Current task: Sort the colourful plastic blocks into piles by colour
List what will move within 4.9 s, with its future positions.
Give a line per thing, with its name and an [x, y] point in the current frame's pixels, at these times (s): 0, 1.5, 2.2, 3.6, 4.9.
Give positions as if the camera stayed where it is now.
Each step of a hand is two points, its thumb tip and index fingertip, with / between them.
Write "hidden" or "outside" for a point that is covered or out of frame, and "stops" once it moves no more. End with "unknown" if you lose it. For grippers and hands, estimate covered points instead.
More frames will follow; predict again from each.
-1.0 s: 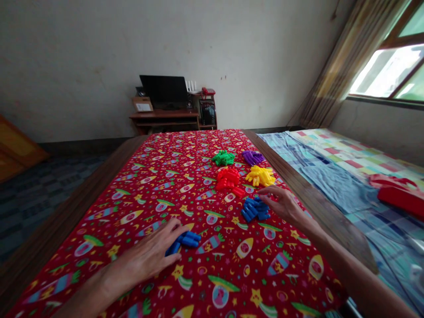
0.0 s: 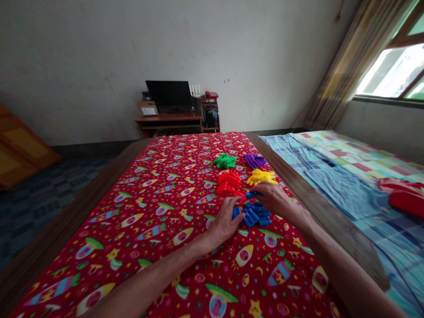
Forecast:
left hand: [244, 213]/[243, 200] [241, 212]/[247, 204] [242, 216]/[249, 204] [231, 213]/[237, 217] [215, 197]/[221, 200]
right hand: [256, 195]/[250, 196] [256, 190]/[250, 190] [257, 204]/[252, 201] [230, 186]/[231, 184] [305, 136]/[298, 153]

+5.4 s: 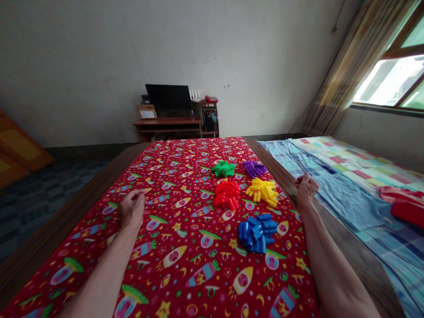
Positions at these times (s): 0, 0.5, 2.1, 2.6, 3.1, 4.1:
pile of purple blocks: [254, 169] [254, 169] [254, 169] [235, 173] [228, 176] [223, 181]
pile of green blocks: [223, 170] [223, 170] [223, 170] [219, 169] [213, 175] [191, 201]
pile of yellow blocks: [262, 192] [262, 192] [262, 192] [262, 192] [262, 192] [242, 204]
right hand: [307, 170]/[298, 180] [289, 170]/[283, 180] [268, 161]/[261, 161] [240, 156]/[230, 159] [214, 158]/[213, 165] [238, 176]/[229, 176]

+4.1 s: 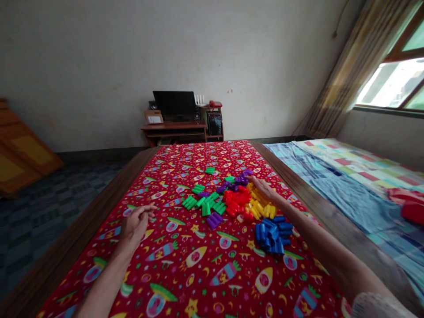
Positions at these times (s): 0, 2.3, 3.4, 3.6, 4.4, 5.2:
pile of blue blocks: [274, 234] [217, 223] hidden hidden hidden hidden
pile of purple blocks: [235, 184] [180, 199] hidden hidden hidden hidden
pile of red blocks: [237, 201] [186, 228] hidden hidden hidden hidden
pile of yellow blocks: [258, 205] [196, 208] hidden hidden hidden hidden
heap of mixed-colour blocks: hidden hidden [173, 227] [173, 220] [170, 215] [160, 228]
left hand: [147, 213]/[152, 212] [147, 211]/[154, 205] [194, 263]/[190, 225] [176, 236]/[178, 213] [208, 204]/[204, 193] [151, 194]/[151, 187]
right hand: [251, 178]/[241, 179] [179, 181]/[178, 192] [177, 225]/[169, 210] [213, 193]/[207, 189] [219, 190]/[214, 189] [213, 187]/[209, 192]

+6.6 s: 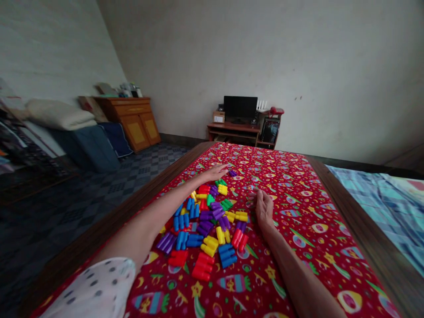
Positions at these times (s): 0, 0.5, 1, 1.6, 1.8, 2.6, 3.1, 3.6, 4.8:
heap of mixed-colour blocks: [205, 223] [205, 224] [200, 208] [209, 209] [216, 210] [232, 223] [251, 219] [246, 218] [243, 226]
left hand: [229, 171]/[231, 169] [238, 224]/[246, 216] [224, 228]/[233, 217] [196, 198]/[200, 188] [200, 180]/[207, 174] [197, 224]/[204, 203] [237, 250]/[241, 208] [204, 184]/[208, 180] [231, 182]/[237, 182]
right hand: [259, 188]/[252, 190] [262, 188]/[255, 190] [260, 189]/[254, 192] [260, 189]/[253, 191] [272, 186]/[265, 188] [294, 188]/[289, 190] [291, 189]/[287, 190] [290, 188]/[286, 189] [274, 183]/[269, 184]

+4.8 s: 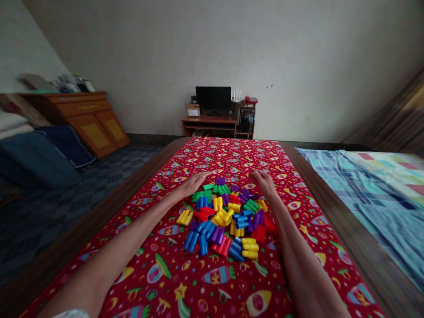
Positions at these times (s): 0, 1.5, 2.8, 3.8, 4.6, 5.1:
heap of mixed-colour blocks: [225, 219] [226, 213] [222, 227] [221, 208] [219, 213] [219, 213]
purple plastic block: hidden hidden hidden hidden [236, 184] [264, 174]
left hand: [209, 178]/[215, 177] [237, 241]/[245, 224] [208, 188]/[216, 183] [211, 200]/[216, 187] [197, 187]/[202, 188] [198, 188]/[202, 188]
right hand: [250, 172]/[247, 174] [246, 170]/[245, 179] [239, 198]/[239, 188] [237, 201]/[236, 187] [236, 187]/[234, 183] [267, 175]/[266, 178]

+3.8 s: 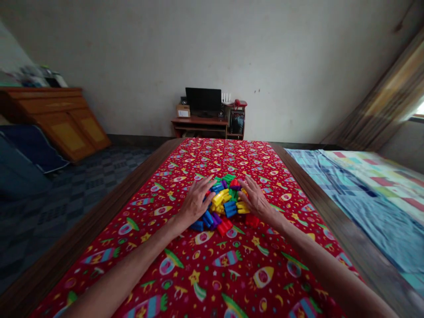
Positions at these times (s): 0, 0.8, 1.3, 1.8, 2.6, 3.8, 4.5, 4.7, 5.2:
purple plastic block: hidden [235, 179] [260, 170] [285, 172] stops
purple plastic block: hidden hidden hidden [231, 189] [250, 174] hidden [279, 171] stops
purple plastic block: hidden hidden hidden hidden [233, 193] [266, 170] [275, 175] stops
purple plastic block: hidden hidden hidden hidden hidden [241, 197] [240, 189] [263, 173] [281, 176]
left hand: [215, 195]/[217, 183] [198, 185]/[201, 185] stops
right hand: [238, 195]/[235, 183] [234, 183]/[231, 180] [261, 171]/[260, 174] [287, 172]/[285, 170] [252, 178]/[249, 179] [266, 172]/[265, 172] [241, 188]/[238, 188] [262, 170]/[260, 171] [250, 173]/[246, 169]

